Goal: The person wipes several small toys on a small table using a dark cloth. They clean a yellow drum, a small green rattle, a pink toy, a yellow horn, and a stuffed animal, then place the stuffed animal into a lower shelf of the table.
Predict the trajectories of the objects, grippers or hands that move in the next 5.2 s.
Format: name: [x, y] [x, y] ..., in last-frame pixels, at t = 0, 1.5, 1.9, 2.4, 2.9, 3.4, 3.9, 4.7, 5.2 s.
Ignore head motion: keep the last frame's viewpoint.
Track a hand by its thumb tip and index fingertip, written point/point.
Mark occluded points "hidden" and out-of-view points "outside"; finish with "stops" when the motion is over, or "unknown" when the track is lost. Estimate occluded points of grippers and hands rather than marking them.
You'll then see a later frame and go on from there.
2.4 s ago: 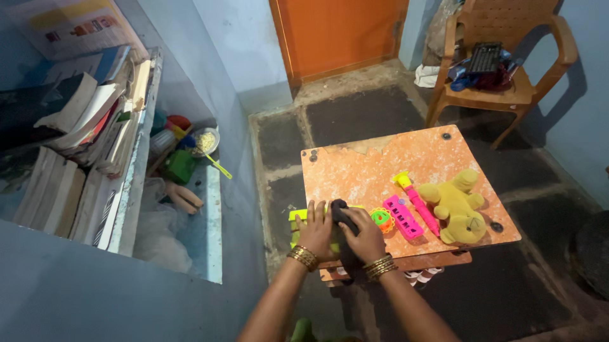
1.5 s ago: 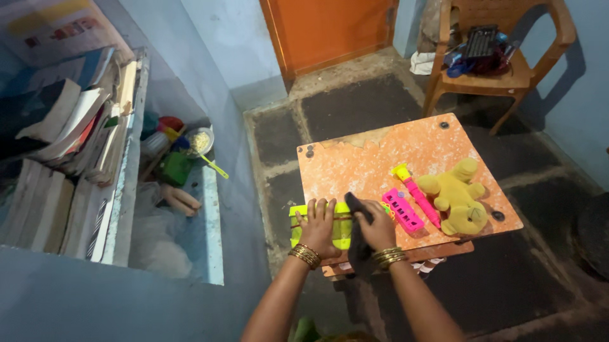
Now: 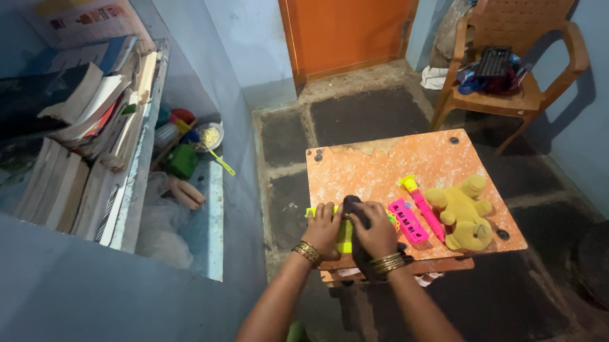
yellow toy drum: [335, 230] [325, 234] [344, 235] [350, 239] [350, 233] [358, 227] [358, 227] [360, 224] [345, 212]
dark cloth: [360, 233] [371, 254] [389, 247] [400, 247] [380, 237] [376, 255] [374, 226] [379, 227] [382, 251]
left hand: [335, 253]/[339, 205] [351, 253]/[360, 209] [362, 272]/[357, 211] [333, 246]/[321, 200] [332, 228]/[310, 204] [335, 225]/[310, 203] [334, 225]/[311, 201] [330, 224]/[310, 199] [321, 222]/[293, 193]
right hand: [353, 217]/[358, 206] [370, 222]/[375, 209] [387, 220]/[396, 213] [396, 219]/[394, 212] [372, 215]/[378, 198] [338, 258]/[338, 238] [367, 220]/[373, 203] [371, 239]/[370, 215] [382, 258]/[377, 242]

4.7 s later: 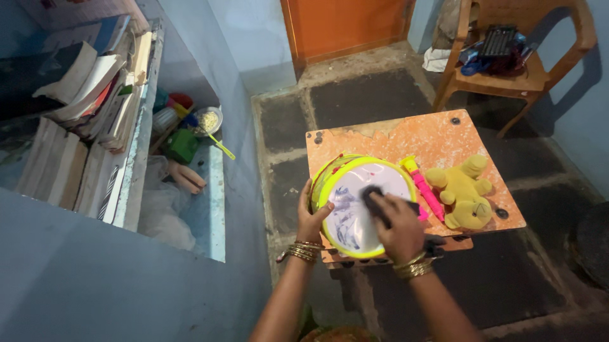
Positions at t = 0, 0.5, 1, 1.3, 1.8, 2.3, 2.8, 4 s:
yellow toy drum: [363, 204] [348, 193] [363, 199] [373, 209] [371, 210] [361, 192] [357, 187] [347, 200]
dark cloth: [383, 207] [384, 231] [400, 220] [377, 224] [369, 229] [383, 234] [399, 245] [377, 254]
left hand: [332, 205]/[312, 179] [324, 202]/[295, 174] [343, 223]/[314, 181] [350, 225]/[323, 186] [349, 222]/[323, 184] [328, 204]/[305, 175] [305, 196]/[321, 187] [330, 207]/[326, 195]
right hand: [374, 219]/[374, 195] [384, 238]/[380, 222] [408, 193]/[413, 178] [374, 217]/[371, 195] [371, 224]/[366, 199] [386, 241]/[379, 217] [429, 210]/[424, 203] [363, 221]/[375, 205]

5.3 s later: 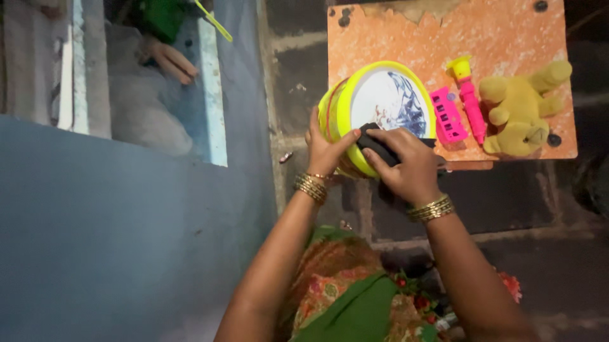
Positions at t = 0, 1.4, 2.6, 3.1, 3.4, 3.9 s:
dark cloth: [383, 150] [392, 147] [388, 125] [394, 110] [370, 116] [377, 130]
left hand: [358, 134]/[314, 108] [341, 130]/[322, 120] stops

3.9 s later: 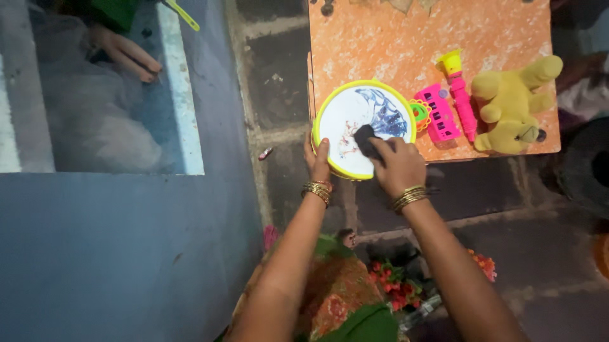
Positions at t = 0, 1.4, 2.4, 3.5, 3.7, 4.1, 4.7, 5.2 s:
yellow toy drum: [364, 130] [357, 65] [365, 55] stops
dark cloth: [369, 144] [357, 158] [358, 146] [352, 142] [365, 177] [392, 168] [392, 210] [393, 187]
green and orange rattle: [419, 114] [419, 114] [419, 114] [407, 130] [399, 143] [367, 147] [380, 166] [365, 154]
left hand: [326, 140]/[311, 130] [333, 91]/[311, 90] [373, 123]/[342, 105] [394, 128]/[403, 118] [369, 128]/[398, 124] [350, 133]/[369, 114] [369, 149]/[381, 133] [357, 123]/[378, 123]
right hand: [373, 161]/[373, 139] [358, 146]/[363, 130] [354, 162]/[359, 143] [359, 152]/[365, 140] [371, 144]/[376, 134] [422, 139]/[428, 124] [407, 157]/[414, 144] [383, 186]/[396, 169]

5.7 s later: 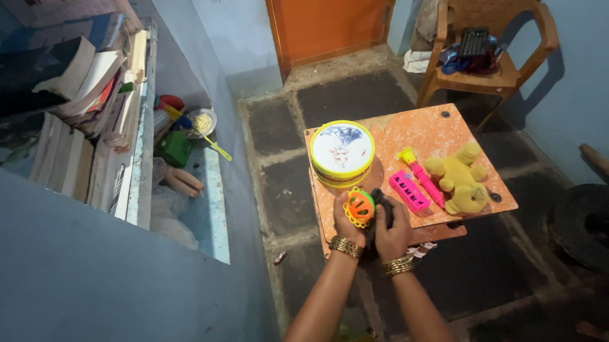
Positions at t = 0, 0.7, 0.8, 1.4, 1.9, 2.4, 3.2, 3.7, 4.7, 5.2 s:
dark cloth: [378, 217] [379, 233] [376, 240] [374, 243] [368, 223] [378, 246] [379, 240] [369, 245] [373, 254] [379, 263]
green and orange rattle: [360, 207] [365, 201] [366, 202] [359, 206] [355, 205] [366, 219] [363, 217] [350, 213] [367, 215] [377, 226]
left hand: [342, 194]/[357, 188] [341, 192]/[351, 189] [340, 192]/[352, 186] [342, 194]/[351, 183] [342, 195]/[352, 192] [353, 204]/[363, 201] [342, 202]/[352, 202] [330, 200]/[341, 200] [350, 202]/[359, 202] [369, 220]/[365, 220]
right hand: [379, 205]/[386, 198] [381, 209]/[390, 200] [384, 209]/[388, 200] [379, 212]/[383, 205] [362, 224]/[365, 211] [384, 209]/[383, 201] [383, 221]/[386, 211] [364, 234]/[369, 223] [383, 220]/[381, 213] [392, 234]/[393, 228]

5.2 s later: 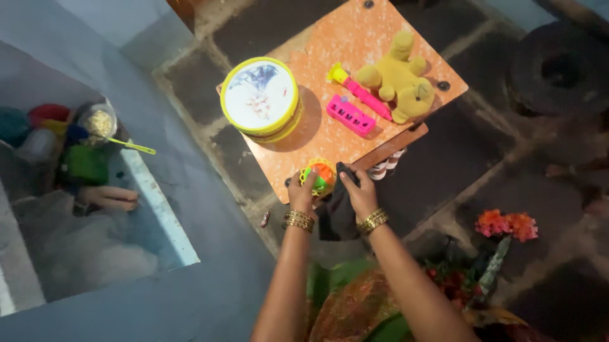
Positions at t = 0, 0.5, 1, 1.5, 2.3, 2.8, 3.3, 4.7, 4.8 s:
dark cloth: [339, 209] [332, 182] [329, 172] [331, 160] [344, 199] [337, 195] [364, 173] [360, 201] [358, 198]
green and orange rattle: [319, 178] [319, 149] [311, 141] [310, 136] [311, 129] stops
pink toy keyboard: [351, 116] [351, 116] [351, 116] [351, 116] [355, 129] [363, 103] [323, 160] [338, 176] [336, 175]
left hand: [314, 170]/[312, 169] [312, 144]/[313, 144] [317, 142]/[307, 146] [312, 145]/[298, 151] [358, 143]/[363, 123] [363, 124]/[351, 103] [310, 141]/[319, 143] [332, 153]/[333, 151] [334, 152]/[331, 147]
right hand: [342, 175]/[342, 167] [336, 147]/[339, 144] [325, 146]/[330, 134] [328, 147]/[332, 132] [338, 159]/[343, 149] [348, 140]/[337, 134] [362, 163]/[367, 151] [354, 180]/[359, 165] [354, 186]/[355, 170]

